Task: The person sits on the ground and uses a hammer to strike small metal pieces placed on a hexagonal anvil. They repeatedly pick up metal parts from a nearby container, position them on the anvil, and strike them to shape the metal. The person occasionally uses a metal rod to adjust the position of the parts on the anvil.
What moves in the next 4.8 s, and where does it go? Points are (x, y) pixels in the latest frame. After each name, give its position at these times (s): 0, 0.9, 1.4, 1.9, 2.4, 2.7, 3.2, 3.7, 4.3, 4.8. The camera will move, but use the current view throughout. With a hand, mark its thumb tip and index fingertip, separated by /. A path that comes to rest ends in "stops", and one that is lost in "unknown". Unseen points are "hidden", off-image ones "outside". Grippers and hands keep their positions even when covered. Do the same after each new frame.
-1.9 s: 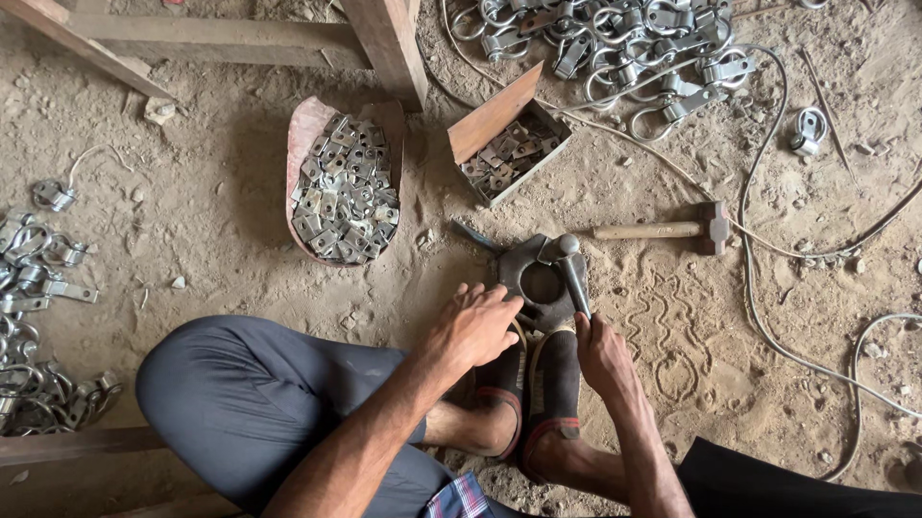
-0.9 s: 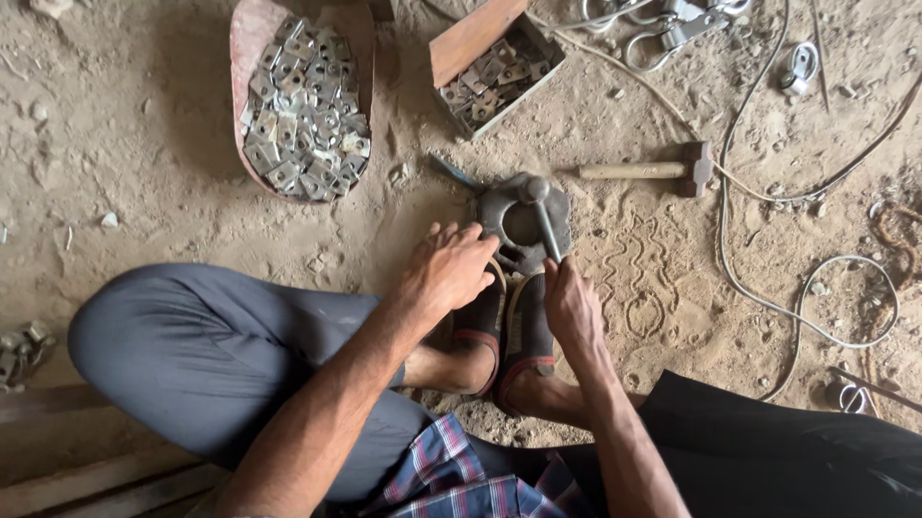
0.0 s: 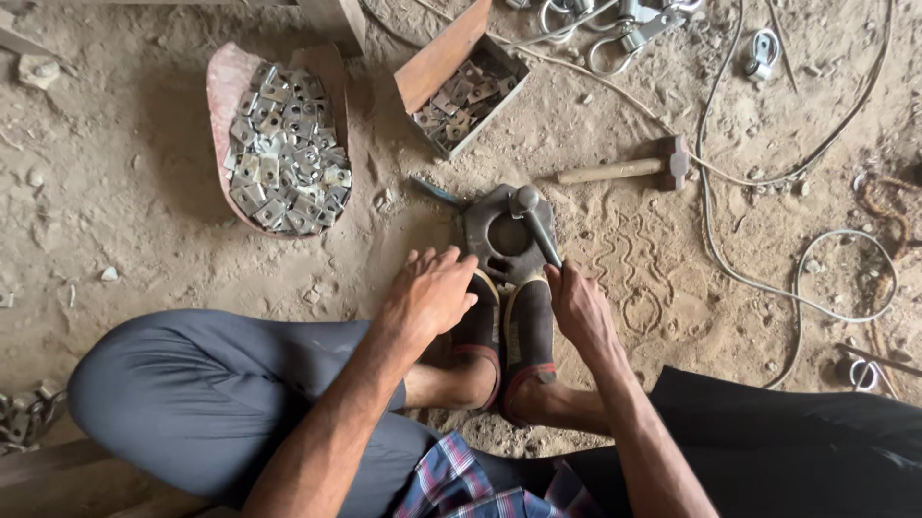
ball-peen hammer with metal handle: (540, 236) (541, 230) (564, 224) (550, 230) (550, 236) (544, 233) (549, 240) (590, 206) (550, 229) (551, 216)
left hand: (477, 295)/(472, 257) (481, 295)/(481, 253) (492, 294)/(493, 251) (483, 300)/(482, 260) (478, 294)/(473, 260) (485, 296)/(483, 256) (482, 300)/(480, 263) (483, 294)/(482, 253) stops
right hand: (549, 271)/(564, 278) (547, 265)/(558, 281) (571, 264)/(573, 278) (564, 263)/(565, 291) (552, 268)/(566, 270) (547, 270)/(560, 282) (557, 274)/(566, 291) (591, 255)/(586, 260) (555, 263)/(565, 285) (559, 256)/(565, 270)

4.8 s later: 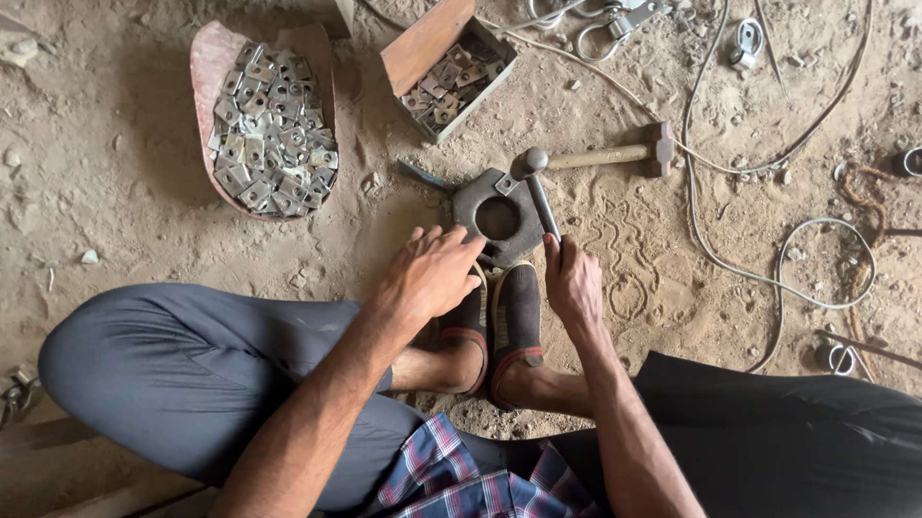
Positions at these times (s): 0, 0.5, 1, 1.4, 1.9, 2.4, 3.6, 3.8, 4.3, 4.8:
ball-peen hammer with metal handle: (542, 203) (527, 214) (533, 215) (529, 215) (523, 215) (523, 216) (538, 201) (548, 221) (544, 233) (548, 238)
left hand: (476, 281)/(476, 239) (471, 280)/(470, 241) (466, 280)/(467, 239) (469, 279)/(467, 240) (463, 281)/(463, 242) (465, 279)/(466, 238) (462, 278)/(462, 243) (469, 259)/(468, 214) (490, 207)/(514, 171) (503, 195)/(517, 163)
right hand: (549, 243)/(554, 257) (537, 254)/(546, 271) (547, 249)/(556, 262) (531, 247)/(544, 259) (530, 247)/(540, 265) (529, 252)/(538, 267) (556, 236)/(548, 266) (566, 252)/(569, 280) (563, 264)/(562, 292) (566, 268)/(564, 294)

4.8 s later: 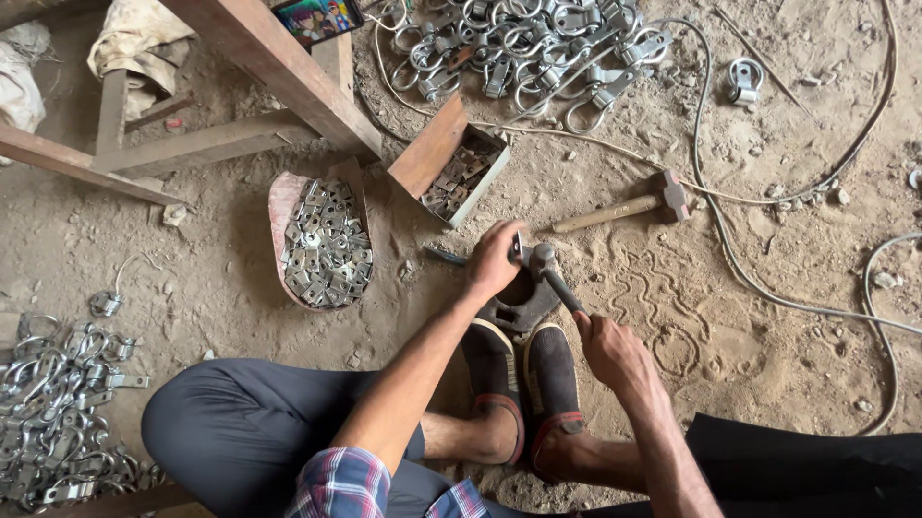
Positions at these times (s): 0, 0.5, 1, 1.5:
left hand: (516, 257)/(523, 227) (505, 260)/(506, 221) (505, 256)/(490, 201) (501, 258)/(489, 203)

